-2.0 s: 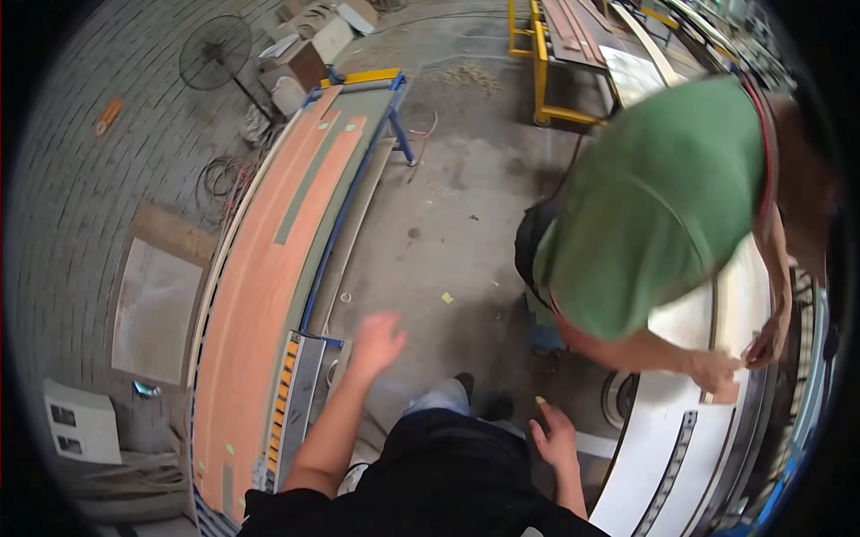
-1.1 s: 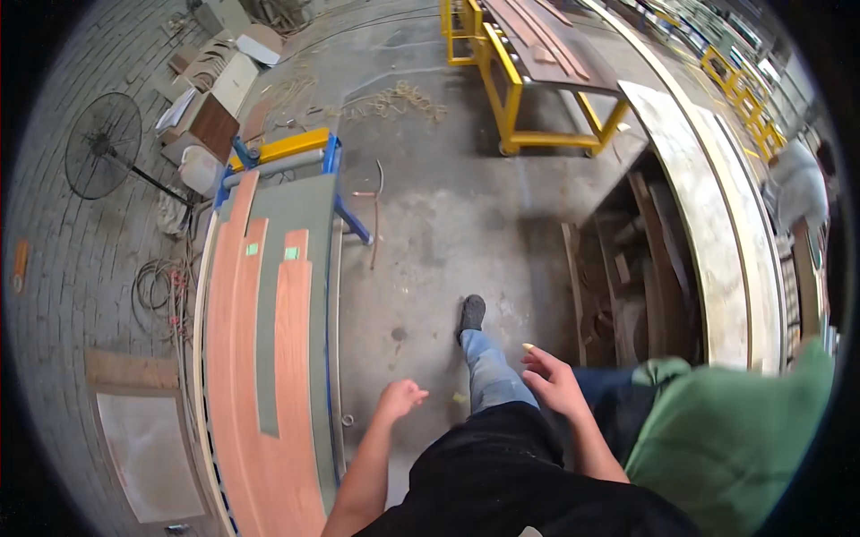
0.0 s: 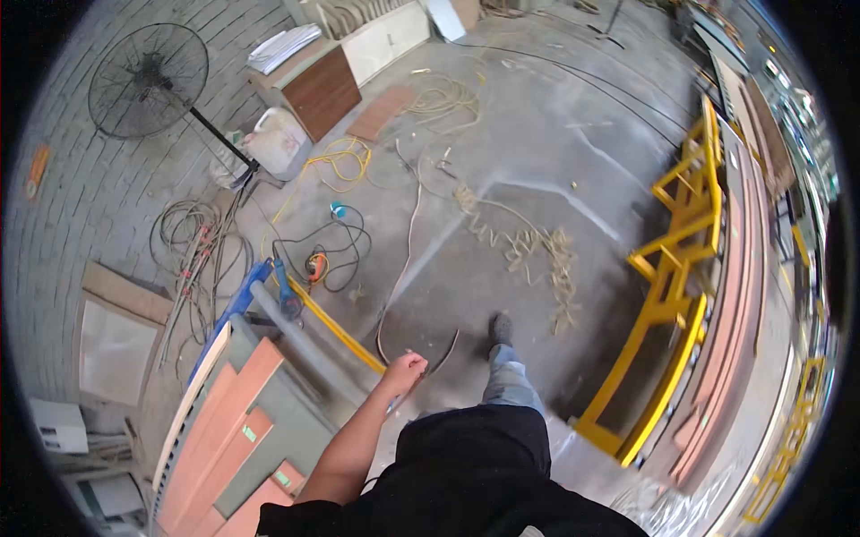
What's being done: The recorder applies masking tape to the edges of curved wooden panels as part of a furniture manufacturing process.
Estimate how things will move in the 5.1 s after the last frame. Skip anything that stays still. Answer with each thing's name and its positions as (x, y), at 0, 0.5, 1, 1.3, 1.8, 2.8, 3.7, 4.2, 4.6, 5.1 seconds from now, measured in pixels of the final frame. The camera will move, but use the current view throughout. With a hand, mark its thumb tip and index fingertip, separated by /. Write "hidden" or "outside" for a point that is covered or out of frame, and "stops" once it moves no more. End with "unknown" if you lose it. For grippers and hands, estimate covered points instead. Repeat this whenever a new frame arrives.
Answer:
brown wooden cabinet door: (322, 94) (322, 94) (322, 94) (322, 94) (330, 80) (332, 71) (316, 75) stops
left hand: (425, 364)/(423, 367) (386, 302)/(390, 304) (333, 157)/(336, 164) (311, 102)/(315, 107) (293, 89)/(290, 95) (316, 95)/(316, 95) (314, 75)/(308, 72) (311, 75)/(308, 75) (303, 74)/(302, 76) (294, 80)/(294, 80)
right hand: (554, 473)/(548, 474) (569, 154)/(567, 153) (486, 159)/(484, 157) (454, 115)/(454, 117) (439, 79)/(444, 86) (318, 76)/(316, 75) (326, 74)/(324, 75) (313, 69)/(308, 72) stops

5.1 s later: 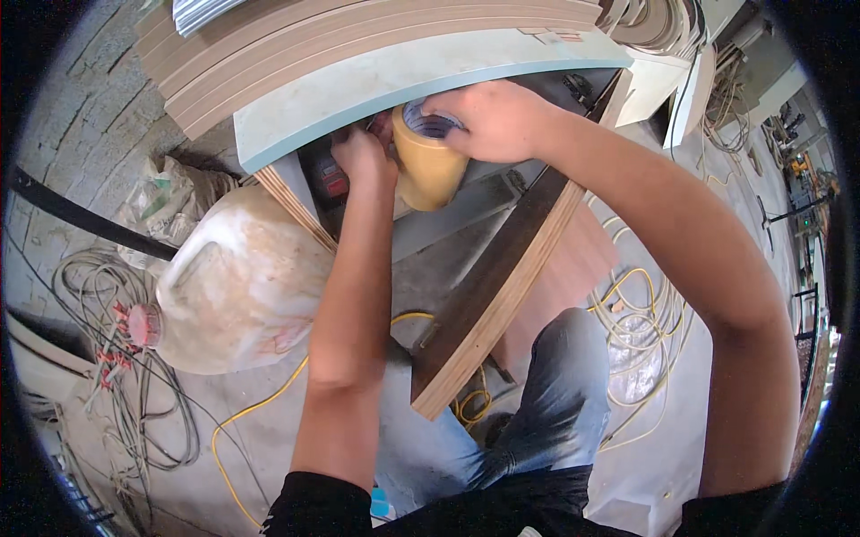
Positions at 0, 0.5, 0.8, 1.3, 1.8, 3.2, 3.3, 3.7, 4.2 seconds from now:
single roll of masking tape: (430, 128) (403, 130) (394, 131) (391, 127) (403, 117) (398, 128) (389, 126) (404, 129) (415, 134)
stack of masking tape rolls: (430, 175) (413, 172) (397, 169) (392, 159) (400, 152) (414, 161) (406, 161) (412, 155) (408, 148)
left hand: (351, 108)/(353, 101) (328, 117)/(322, 109) (318, 124)/(317, 117) (309, 135)/(309, 124) (391, 130)/(369, 136) (430, 143)/(376, 102) (427, 141)/(374, 102) (443, 137)/(388, 94) (445, 137)/(398, 102)
right hand: (452, 136)/(434, 114) (406, 154)/(426, 135) (414, 143)/(419, 130) (395, 131)/(390, 102) (422, 119)/(412, 100) (394, 134)/(388, 107) (381, 137)/(378, 110) (385, 131)/(387, 106) (393, 136)/(391, 112)

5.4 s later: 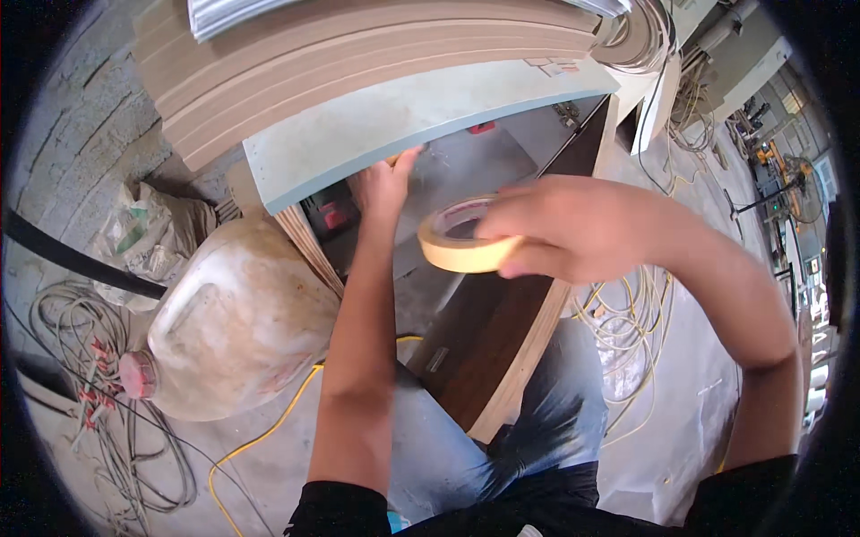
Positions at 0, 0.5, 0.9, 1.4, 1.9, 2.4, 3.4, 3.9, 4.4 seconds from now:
brown wooden cabinet door: (508, 311) (486, 225) (466, 227) (466, 227) hidden hidden hidden hidden hidden
single roll of masking tape: (470, 235) (723, 283) (745, 477) hidden hidden hidden hidden hidden hidden
left hand: (417, 147)/(374, 137) (364, 309)/(367, 281) (299, 512)/(303, 523) (473, 324)/(463, 335) outside unknown
right hand: (513, 271)/(485, 242) (745, 340)/(734, 321) (744, 505)/(737, 495) unknown

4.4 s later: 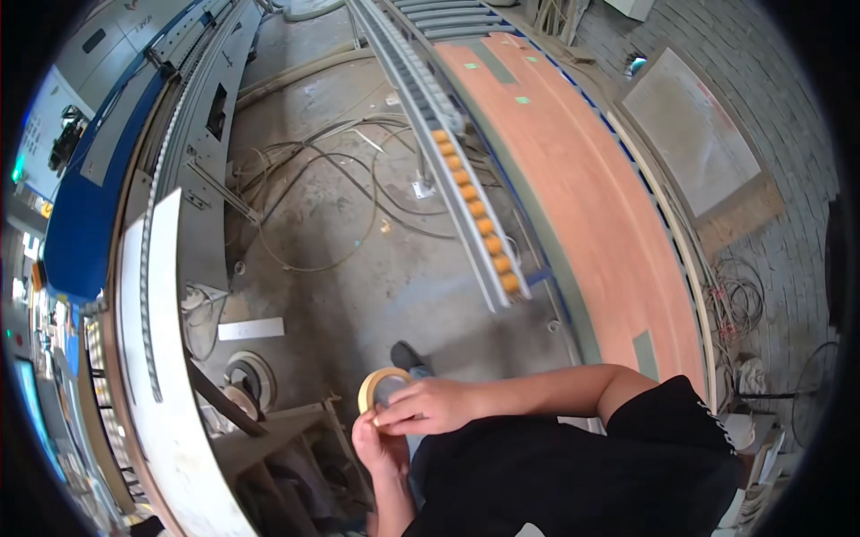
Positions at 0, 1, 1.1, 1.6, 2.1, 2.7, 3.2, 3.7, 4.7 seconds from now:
single roll of masking tape: (387, 396) (268, 81) (270, 65) (282, 1) outside outside outside outside outside
left hand: (363, 426)/(368, 410) (259, 76)/(266, 80) (262, 61)/(268, 65) (273, 1)/(279, 1) outside outside outside outside outside
right hand: (399, 433)/(379, 425) (308, 75)/(310, 74) (341, 89)/(347, 87) (349, 60)/(349, 61) outside outside outside outside outside

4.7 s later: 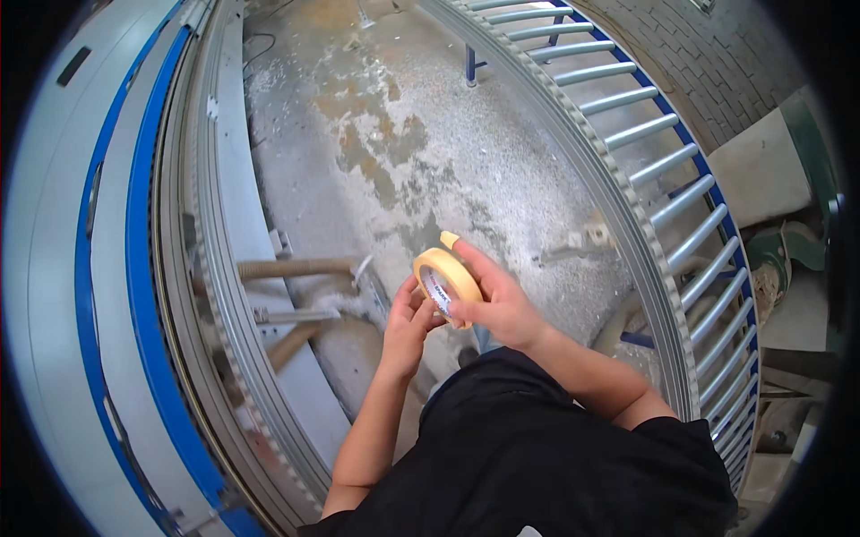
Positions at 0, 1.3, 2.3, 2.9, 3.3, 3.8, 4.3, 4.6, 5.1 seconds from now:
single roll of masking tape: (447, 286) outside outside outside outside outside outside stops
left hand: (426, 297)/(426, 273) outside outside outside outside outside outside outside outside
right hand: (456, 302)/(454, 244) outside outside outside outside outside outside outside outside

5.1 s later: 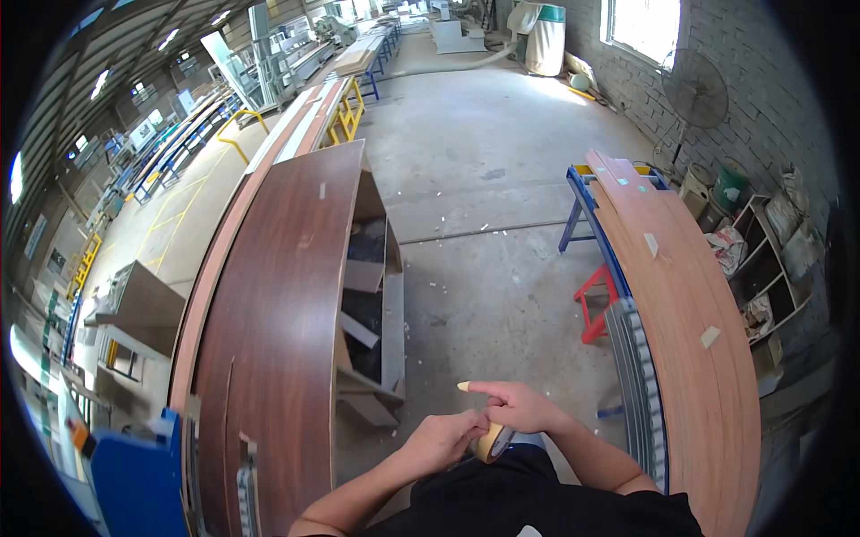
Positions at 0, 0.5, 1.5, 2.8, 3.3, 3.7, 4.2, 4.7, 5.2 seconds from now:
single roll of masking tape: (493, 438) (460, 202) (388, 94) (358, 118) (318, 130) (319, 123) (362, 137) (407, 143) (456, 152)
long reddish wood-grain panel: (228, 228) (228, 228) (228, 228) (280, 188) (293, 158) (302, 150) (303, 171) (294, 164) (294, 170)
left hand: (482, 430)/(482, 425) (449, 200)/(450, 192) (380, 95)/(380, 93) (350, 119)/(349, 127) (308, 131)/(308, 136) (310, 127)/(311, 128) (356, 137)/(355, 143) (468, 131)/(473, 137) (450, 153)/(462, 162)
right hand: (487, 415)/(464, 386) (449, 191)/(433, 189) (381, 95)/(373, 100) (282, 133)/(285, 140) (309, 104)/(308, 109) (314, 97)/(312, 102) (299, 121)/(300, 126) (310, 128)/(300, 130) (315, 192)/(305, 196)

